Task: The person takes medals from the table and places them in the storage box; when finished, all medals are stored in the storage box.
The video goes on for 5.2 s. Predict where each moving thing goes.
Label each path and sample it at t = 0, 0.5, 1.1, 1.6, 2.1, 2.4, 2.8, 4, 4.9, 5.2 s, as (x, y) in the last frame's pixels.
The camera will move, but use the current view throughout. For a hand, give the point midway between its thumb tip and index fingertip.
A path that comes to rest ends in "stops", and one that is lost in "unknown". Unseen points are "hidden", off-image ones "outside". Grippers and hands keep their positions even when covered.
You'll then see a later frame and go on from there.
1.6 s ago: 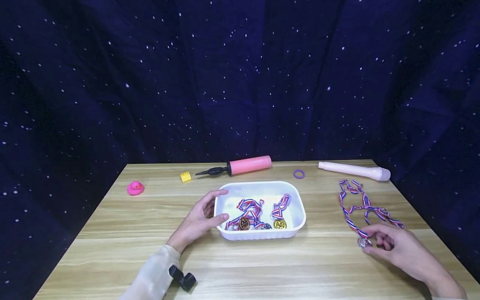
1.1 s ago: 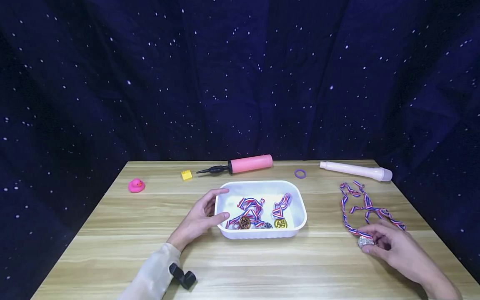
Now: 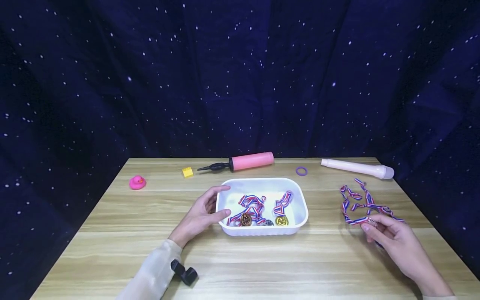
silver medal with striped ribbon: (372, 223) (370, 201) (372, 173) (369, 149) (339, 129) (309, 142) (287, 164) (274, 212) (273, 217) (273, 217)
right hand: (355, 224) (353, 203) (353, 176) (349, 151) (320, 132) (292, 144) (279, 163) (270, 204) (273, 179) (291, 164)

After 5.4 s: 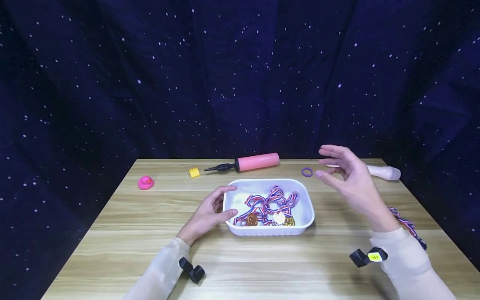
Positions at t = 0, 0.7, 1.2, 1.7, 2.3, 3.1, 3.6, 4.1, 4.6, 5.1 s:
silver medal with striped ribbon: (389, 243) (389, 243) (389, 243) (389, 243) (389, 243) (386, 241) (386, 242) (388, 238) (383, 233) (390, 215)
right hand: (312, 160) (357, 170) (383, 190) (404, 207) (387, 227) (376, 239) (376, 242) (374, 235) (371, 231) (378, 215)

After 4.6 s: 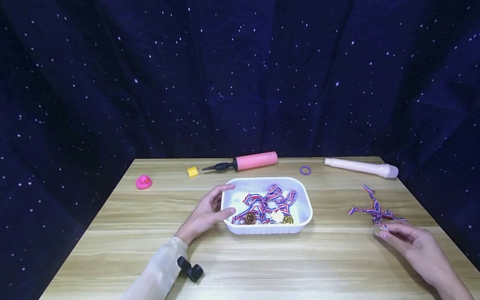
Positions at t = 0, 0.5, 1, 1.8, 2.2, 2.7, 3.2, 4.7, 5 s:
silver medal with striped ribbon: (381, 231) (388, 212) (392, 179) (379, 150) (352, 137) (316, 134) (294, 153) (277, 215) (277, 217)
right hand: (369, 229) (376, 213) (383, 182) (369, 151) (342, 140) (306, 136) (285, 153) (270, 196) (276, 182)

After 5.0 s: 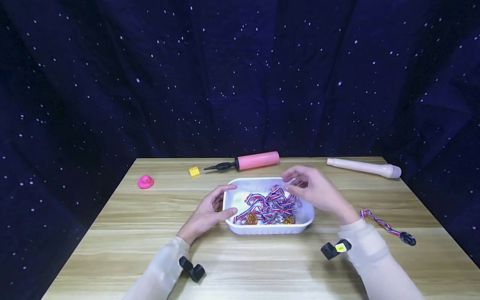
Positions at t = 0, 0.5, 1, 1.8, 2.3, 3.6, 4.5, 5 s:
silver medal with striped ribbon: (408, 238) (408, 238) (408, 238) (408, 238) (408, 238) (403, 229) (382, 223) (375, 205)
right hand: (278, 183) (304, 166) (346, 179) (393, 211) (389, 221) (388, 227) (367, 222) (363, 206)

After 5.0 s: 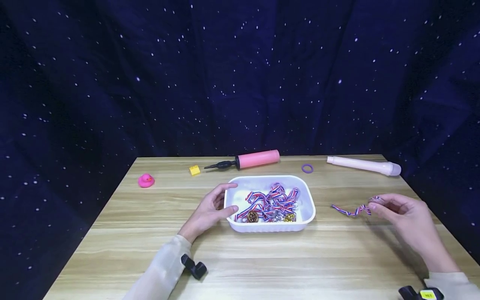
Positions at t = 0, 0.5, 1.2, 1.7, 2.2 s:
silver medal with striped ribbon: (376, 202) (362, 170) (333, 141) (304, 153) (291, 177)
right hand: (363, 203) (349, 174) (321, 145) (296, 154) (286, 173)

